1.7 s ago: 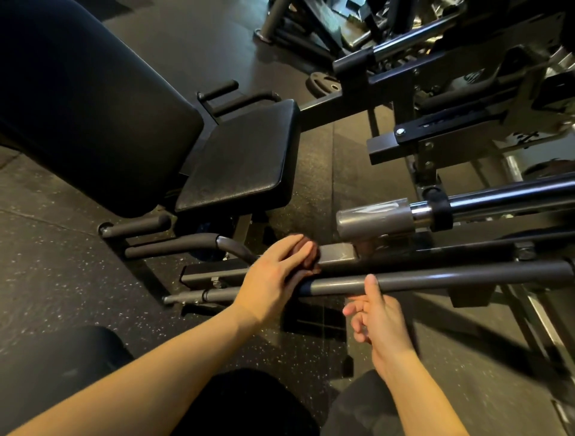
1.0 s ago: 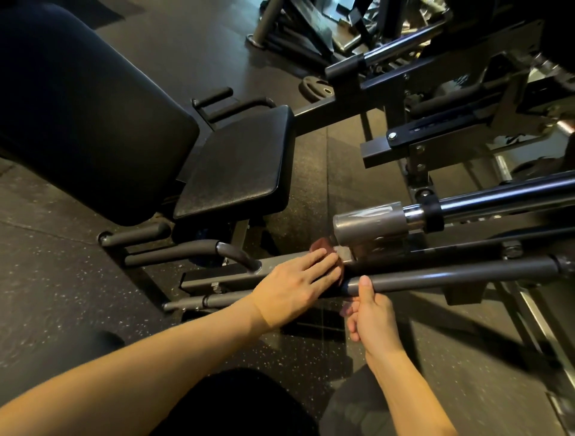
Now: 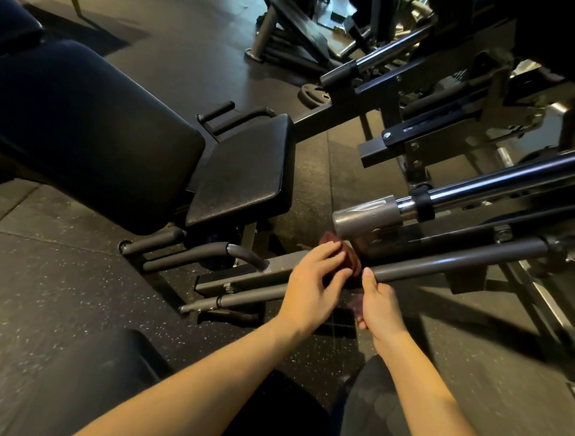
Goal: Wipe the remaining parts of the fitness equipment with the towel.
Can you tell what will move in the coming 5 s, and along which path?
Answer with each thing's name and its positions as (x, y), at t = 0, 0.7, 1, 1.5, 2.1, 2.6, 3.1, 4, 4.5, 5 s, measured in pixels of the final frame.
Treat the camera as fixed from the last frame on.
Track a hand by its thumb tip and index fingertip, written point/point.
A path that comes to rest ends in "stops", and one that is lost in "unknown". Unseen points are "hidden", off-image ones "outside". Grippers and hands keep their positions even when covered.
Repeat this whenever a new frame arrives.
dark red towel: (345, 257) (287, 273) (292, 278) (357, 279) (304, 279) (306, 291) (316, 293) (329, 302) (315, 302) (359, 270)
left hand: (342, 269)/(342, 246) (281, 276)/(283, 266) (289, 277)/(295, 281) (346, 272)/(349, 260) (317, 273)/(315, 267) (294, 260)/(300, 270) (310, 248)/(302, 258) (304, 316)/(307, 284) (326, 267)/(327, 285) (352, 264)/(355, 254)
right hand: (367, 268)/(351, 286) (366, 270)/(348, 288) (365, 270)/(349, 289) (368, 275)/(355, 287) (317, 287)/(321, 281) (323, 289)/(319, 284) (341, 266)/(333, 271) (337, 293)/(334, 270) (325, 285)/(316, 285) (385, 282)/(383, 285)

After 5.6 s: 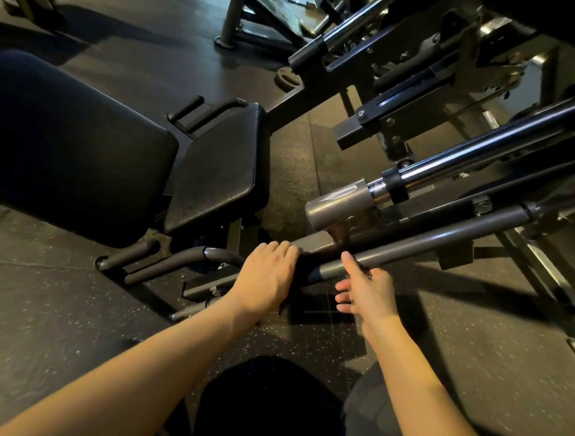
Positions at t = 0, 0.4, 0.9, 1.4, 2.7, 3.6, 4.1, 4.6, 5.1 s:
dark red towel: (299, 274) (249, 298) (264, 265) (281, 269) (308, 244) (340, 172) (352, 175) (358, 168) (356, 243)
left hand: (298, 267)/(298, 253) (243, 290)/(244, 272) (257, 250)/(261, 244) (281, 255)/(289, 246) (314, 214)/(320, 195) (312, 221)/(307, 202) (306, 216)/(304, 202) (285, 210)/(295, 197) (305, 203)/(311, 197)
right hand: (345, 254)/(349, 268) (345, 255)/(347, 268) (346, 253)/(347, 266) (346, 255)/(341, 275) (333, 224)/(333, 238) (337, 172)/(339, 179) (332, 204)/(328, 186) (339, 191)/(338, 180) (405, 226)/(389, 220)

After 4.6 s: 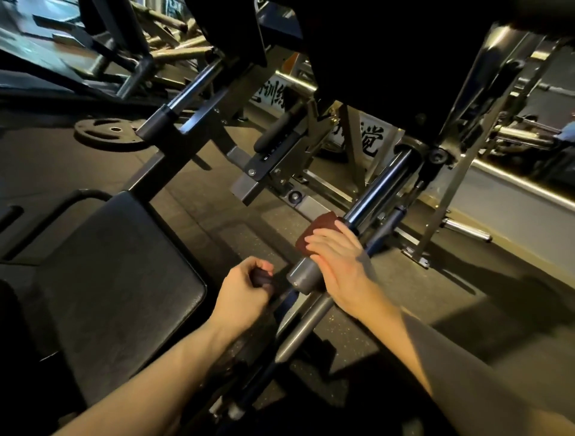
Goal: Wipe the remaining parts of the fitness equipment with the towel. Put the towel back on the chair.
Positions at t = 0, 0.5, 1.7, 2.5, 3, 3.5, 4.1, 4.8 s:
dark red towel: (317, 231) (370, 292) (324, 260) hidden hidden hidden hidden hidden
left hand: (267, 292)/(273, 277) (290, 278)/(294, 271) (323, 239)/(314, 224) unknown
right hand: (313, 255)/(305, 246) (394, 265)/(380, 266) (331, 261)/(338, 255) unknown

